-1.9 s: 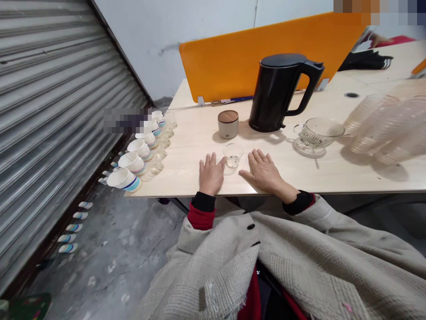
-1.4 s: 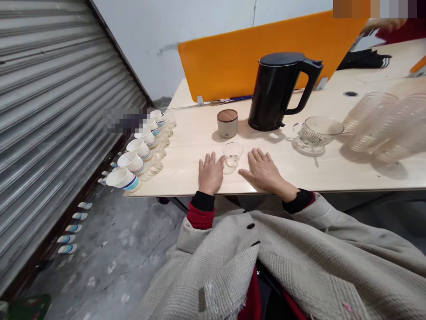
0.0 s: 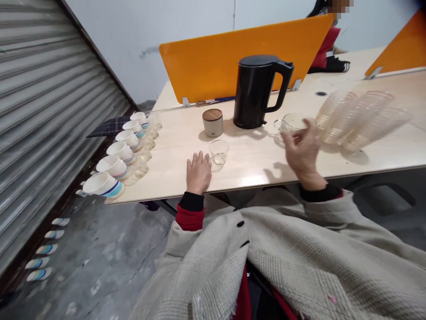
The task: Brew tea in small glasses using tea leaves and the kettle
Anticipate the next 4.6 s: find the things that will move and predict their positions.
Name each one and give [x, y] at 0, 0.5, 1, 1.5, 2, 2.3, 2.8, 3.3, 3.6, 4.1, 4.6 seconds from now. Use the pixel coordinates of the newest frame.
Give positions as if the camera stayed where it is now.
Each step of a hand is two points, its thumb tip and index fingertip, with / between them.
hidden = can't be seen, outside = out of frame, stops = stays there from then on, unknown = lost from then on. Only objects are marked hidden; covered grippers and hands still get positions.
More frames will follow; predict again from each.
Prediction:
long gold spoon: [305, 129] [305, 129] [289, 120] [224, 149] [226, 148] [230, 141] [228, 147] [308, 113] [305, 129] stops
right hand: [281, 136]/[297, 121] [311, 125]/[307, 126] [303, 119]/[298, 121] [220, 142]/[226, 149] [223, 140]/[229, 148] [232, 131]/[234, 139] [228, 137]/[232, 146] [320, 109]/[312, 112] [314, 122]/[308, 125] [271, 151]/[276, 136] [226, 169]/[231, 151]

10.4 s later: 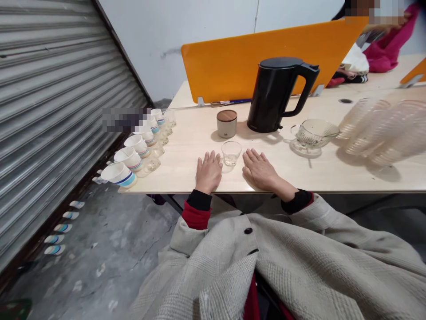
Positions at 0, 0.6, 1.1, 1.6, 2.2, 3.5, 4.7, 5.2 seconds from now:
small clear plastic cup: [231, 154] [231, 154] [231, 154] [231, 153] [150, 176] [140, 180] stops
right hand: [245, 167]/[244, 155] [244, 167]/[244, 154] [245, 167]/[244, 155] [244, 167]/[244, 155] [244, 167]/[244, 156] [244, 167]/[245, 158] [243, 167]/[244, 159] [288, 169]/[280, 154]

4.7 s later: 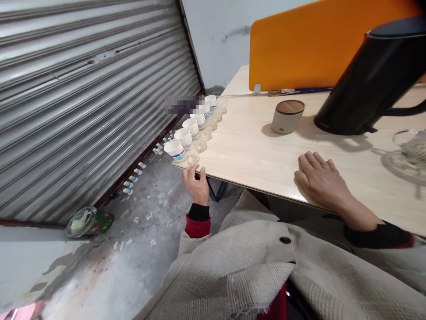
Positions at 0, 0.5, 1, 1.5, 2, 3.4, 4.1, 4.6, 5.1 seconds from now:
small clear plastic cup: hidden hidden hidden hidden hidden outside [307, 144] [287, 147] [286, 143]
left hand: [203, 167]/[202, 165] [275, 165]/[274, 163] [277, 166]/[274, 164] [277, 166]/[274, 164] [278, 165]/[274, 164] [277, 166]/[274, 164] [273, 162]/[272, 163] stops
right hand: [297, 170]/[299, 161] [379, 189]/[367, 165] unknown

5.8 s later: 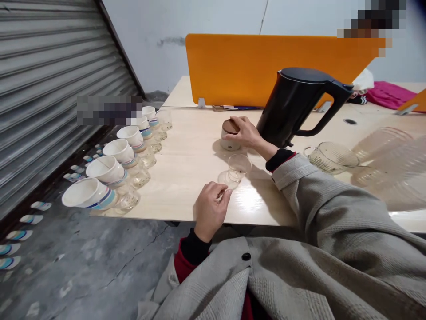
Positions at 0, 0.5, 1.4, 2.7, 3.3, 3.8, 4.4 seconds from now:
long gold spoon: [347, 165] [347, 165] [347, 165] [351, 165] [392, 157] [334, 187] [269, 220]
beige tea canister: [231, 139] [267, 132] [240, 198] [241, 197] [243, 199] [246, 202] [252, 210]
round wooden lid: [232, 126] [280, 114] [250, 195] [294, 190] stops
left hand: [229, 190]/[230, 191] [228, 189]/[228, 190] [258, 216]/[237, 178] [248, 214]/[230, 180] [251, 216]/[233, 179] [255, 220]/[235, 182] [258, 229]/[242, 189]
right hand: [224, 135]/[227, 121] [263, 129]/[275, 96] [236, 213]/[242, 175] [348, 164]/[361, 158] [416, 170]/[406, 164] unknown

